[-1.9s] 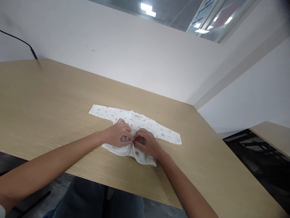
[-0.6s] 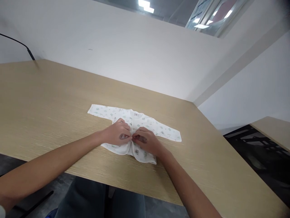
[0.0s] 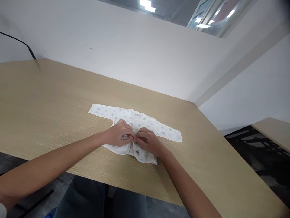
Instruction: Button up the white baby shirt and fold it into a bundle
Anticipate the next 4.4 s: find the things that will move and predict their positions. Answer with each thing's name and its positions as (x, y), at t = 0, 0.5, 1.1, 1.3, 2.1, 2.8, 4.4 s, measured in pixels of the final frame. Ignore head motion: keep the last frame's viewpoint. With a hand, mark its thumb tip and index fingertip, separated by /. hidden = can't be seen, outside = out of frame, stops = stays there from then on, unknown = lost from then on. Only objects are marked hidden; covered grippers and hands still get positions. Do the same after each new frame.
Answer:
left hand: (132, 137)/(132, 140) (133, 138)/(133, 140) (135, 140)/(132, 141) (135, 140)/(131, 141) (135, 140)/(132, 141) (135, 140)/(132, 141) outside

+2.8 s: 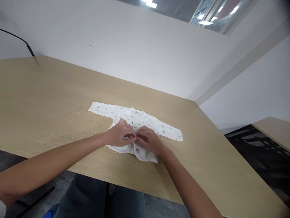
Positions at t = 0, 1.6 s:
left hand: (136, 138)/(132, 139) outside

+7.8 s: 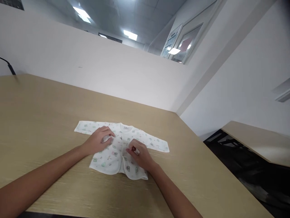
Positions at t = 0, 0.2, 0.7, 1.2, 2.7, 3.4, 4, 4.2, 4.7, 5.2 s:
white patterned baby shirt: (121, 149) (121, 149) (121, 148) (124, 139) (123, 147) (125, 148) (123, 148) (122, 148) (122, 148) (123, 136)
left hand: (112, 138)/(115, 138) (113, 142)/(117, 141) (114, 144)/(118, 146) (134, 168)/(148, 175) (122, 159)/(124, 152) (120, 156)/(124, 152) (119, 149)/(122, 144) (108, 133)/(111, 128) (91, 124)/(91, 121) (89, 107)/(89, 108)
right hand: (128, 149)/(132, 152) (128, 149)/(132, 153) (128, 151)/(130, 154) (125, 154)/(130, 154) (128, 151)/(130, 153) (130, 146)/(136, 147) (134, 142)/(139, 144) (142, 136)/(148, 140) (158, 140)/(158, 138) (164, 130)/(166, 132)

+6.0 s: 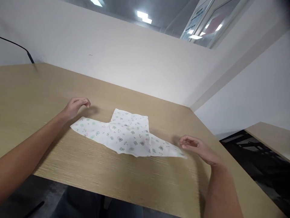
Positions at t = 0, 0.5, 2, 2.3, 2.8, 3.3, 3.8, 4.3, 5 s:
left hand: (87, 100)/(86, 108) (102, 117)/(98, 119) (100, 118)/(98, 120) (100, 117)/(97, 120) (100, 117)/(97, 120) (100, 117)/(97, 120) (98, 117)/(92, 119) (97, 116)/(92, 113) (118, 119)/(118, 117)
right hand: (180, 143)/(181, 143) (167, 138)/(170, 141) (159, 135)/(164, 138) (159, 135)/(165, 138) (159, 135)/(166, 139) (159, 135)/(166, 139) (159, 135)/(168, 139) (162, 136)/(164, 138) (172, 142)/(180, 145)

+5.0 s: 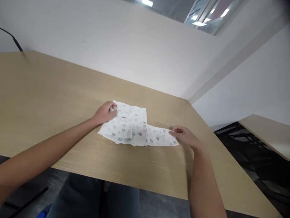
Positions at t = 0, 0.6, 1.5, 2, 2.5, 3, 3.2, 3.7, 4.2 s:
left hand: (116, 111)/(116, 108) (117, 114)/(119, 112) (118, 116)/(119, 117) stops
right hand: (169, 132)/(176, 135) (133, 132)/(132, 130) (132, 133)/(129, 131) (132, 135)/(130, 133) (137, 132)/(143, 136) stops

